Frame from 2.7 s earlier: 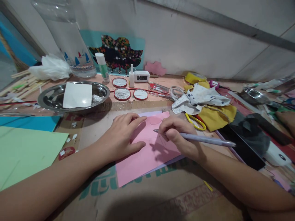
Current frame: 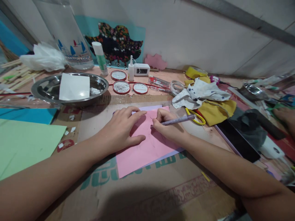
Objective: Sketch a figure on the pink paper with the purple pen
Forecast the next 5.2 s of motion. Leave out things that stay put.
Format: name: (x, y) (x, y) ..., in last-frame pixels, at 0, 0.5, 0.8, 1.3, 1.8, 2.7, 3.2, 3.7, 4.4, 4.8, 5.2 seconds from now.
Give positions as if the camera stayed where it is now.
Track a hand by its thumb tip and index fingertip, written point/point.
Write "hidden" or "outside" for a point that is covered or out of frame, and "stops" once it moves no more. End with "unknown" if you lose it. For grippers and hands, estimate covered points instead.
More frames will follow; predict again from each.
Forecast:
purple pen: (173, 122) (174, 120) (177, 118) (174, 121) (175, 119) (177, 111) (181, 127) (166, 138) (166, 139) (169, 138) (183, 108)
small gray eraser: hidden hidden hidden hidden hidden (165, 106) (160, 118) hidden hidden hidden hidden
left hand: (143, 136)/(146, 113) (143, 136)/(146, 114) (142, 136)/(146, 113) (143, 136)/(145, 114) (142, 136)/(145, 114) (143, 138)/(152, 116) (143, 139)/(146, 122) (144, 144)/(147, 123) (144, 145)/(147, 123) (143, 144)/(147, 123) (142, 143)/(145, 121)
right hand: (152, 120)/(160, 123) (153, 119)/(161, 122) (155, 117)/(163, 120) (153, 119)/(162, 122) (156, 118)/(163, 121) (165, 104)/(164, 102) (163, 117)/(160, 115) (159, 126)/(150, 130) (158, 128)/(150, 131) (161, 124)/(152, 128) (170, 102)/(169, 103)

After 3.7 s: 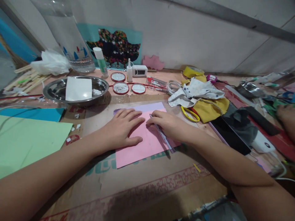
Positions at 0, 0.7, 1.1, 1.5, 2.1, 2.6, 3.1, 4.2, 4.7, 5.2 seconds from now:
purple pen: (161, 133) (161, 134) (163, 134) (177, 106) (176, 121) (172, 123) (170, 124) (171, 123) (174, 123) (173, 110)
left hand: (141, 139)/(144, 120) (141, 140)/(144, 120) (140, 139)/(144, 120) (140, 138)/(143, 119) (141, 132)/(140, 112) (135, 122)/(137, 115) (135, 121)/(137, 115) (135, 121)/(137, 115) (135, 121)/(137, 115) (137, 116)/(137, 116)
right hand: (154, 123)/(147, 126) (154, 124)/(147, 127) (156, 121)/(149, 125) (164, 100)/(164, 102) (156, 116)/(158, 117) (149, 122)/(159, 123) (148, 124)/(158, 125) (151, 121)/(159, 123) (152, 119)/(160, 123) (163, 104)/(161, 102)

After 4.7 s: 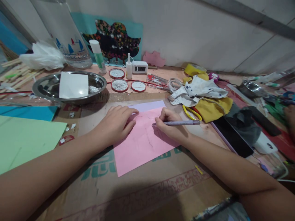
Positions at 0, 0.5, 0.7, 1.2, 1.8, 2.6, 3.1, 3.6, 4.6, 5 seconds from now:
purple pen: (177, 123) (174, 110) (177, 106) (173, 104) (165, 125) (161, 129) (164, 127) (160, 127) (165, 126) (164, 128)
left hand: (135, 121)/(137, 114) (137, 115)/(137, 115) (136, 116)/(136, 117) (136, 116)/(137, 117) (141, 135)/(142, 116) stops
right hand: (153, 118)/(162, 123) (164, 103)/(162, 101) (169, 99)/(165, 99) (167, 98)/(166, 96) (149, 121)/(147, 122) (150, 123)/(146, 124) (151, 122)/(147, 123) (150, 121)/(146, 121) (151, 123)/(148, 123) (150, 124)/(148, 123)

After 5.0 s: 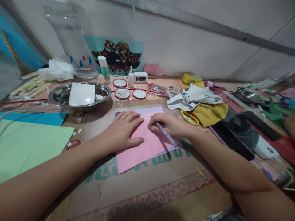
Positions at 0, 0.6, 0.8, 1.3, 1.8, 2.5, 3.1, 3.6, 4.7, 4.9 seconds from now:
purple pen: (164, 132) (172, 112) (190, 108) (182, 115) (171, 125) (169, 124) (169, 123) (170, 123) (180, 118) (174, 121)
small gray eraser: (151, 128) (164, 109) stops
left hand: (142, 139)/(143, 120) (140, 137)/(139, 115) (137, 131)/(137, 114) (136, 129)/(139, 113) (134, 120)/(139, 112) (135, 123)/(137, 115) stops
right hand: (151, 129)/(148, 128) (165, 107)/(165, 107) (168, 100)/(159, 108) (165, 105)/(161, 113) (149, 122)/(158, 122) (148, 125)/(157, 126) (148, 124)/(157, 126) (151, 122)/(158, 125) (158, 117)/(166, 120) (154, 121)/(162, 124)

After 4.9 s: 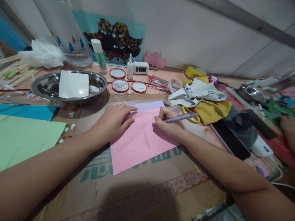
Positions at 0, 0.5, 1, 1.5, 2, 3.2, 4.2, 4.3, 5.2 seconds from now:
purple pen: (176, 119) (174, 119) (176, 118) (177, 117) (176, 117) (199, 100) (167, 133) (167, 131) (162, 136)
small gray eraser: (166, 103) (166, 103) (166, 103) (166, 103) (166, 103) (166, 103) (151, 124) (150, 125) hidden
left hand: (133, 119)/(136, 111) (134, 119)/(136, 111) (134, 119)/(136, 111) (133, 119)/(136, 111) (134, 119)/(136, 111) (133, 114)/(135, 112) (144, 144)/(145, 137) (144, 145)/(145, 137) (145, 143)/(143, 140)
right hand: (155, 117)/(163, 121) (154, 119)/(162, 122) (157, 118)/(165, 120) (157, 117)/(165, 120) (157, 118)/(165, 120) (180, 89)/(178, 96) (154, 124)/(151, 121) (152, 127)/(148, 125) (153, 128)/(148, 129)

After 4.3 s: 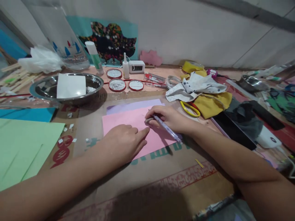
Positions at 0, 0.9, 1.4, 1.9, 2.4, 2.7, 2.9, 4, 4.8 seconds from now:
purple pen: (165, 126) (161, 132) (161, 131) (173, 103) (159, 107) (183, 101) (182, 102) (186, 104) (182, 110)
left hand: (144, 141)/(144, 134) (144, 140)/(142, 137) (143, 140)/(144, 137) (144, 139)/(146, 133) (144, 139)/(145, 135) (144, 140)/(146, 135) (140, 135)/(142, 125) (131, 119)/(129, 111) (131, 119)/(126, 113)
right hand: (150, 123)/(146, 121) (151, 124)/(147, 126) (153, 122)/(149, 124) (167, 99)/(164, 97) (161, 95)/(149, 98) (172, 90)/(162, 94) (167, 95)/(163, 100) (175, 89)/(164, 92) (163, 101)/(162, 103)

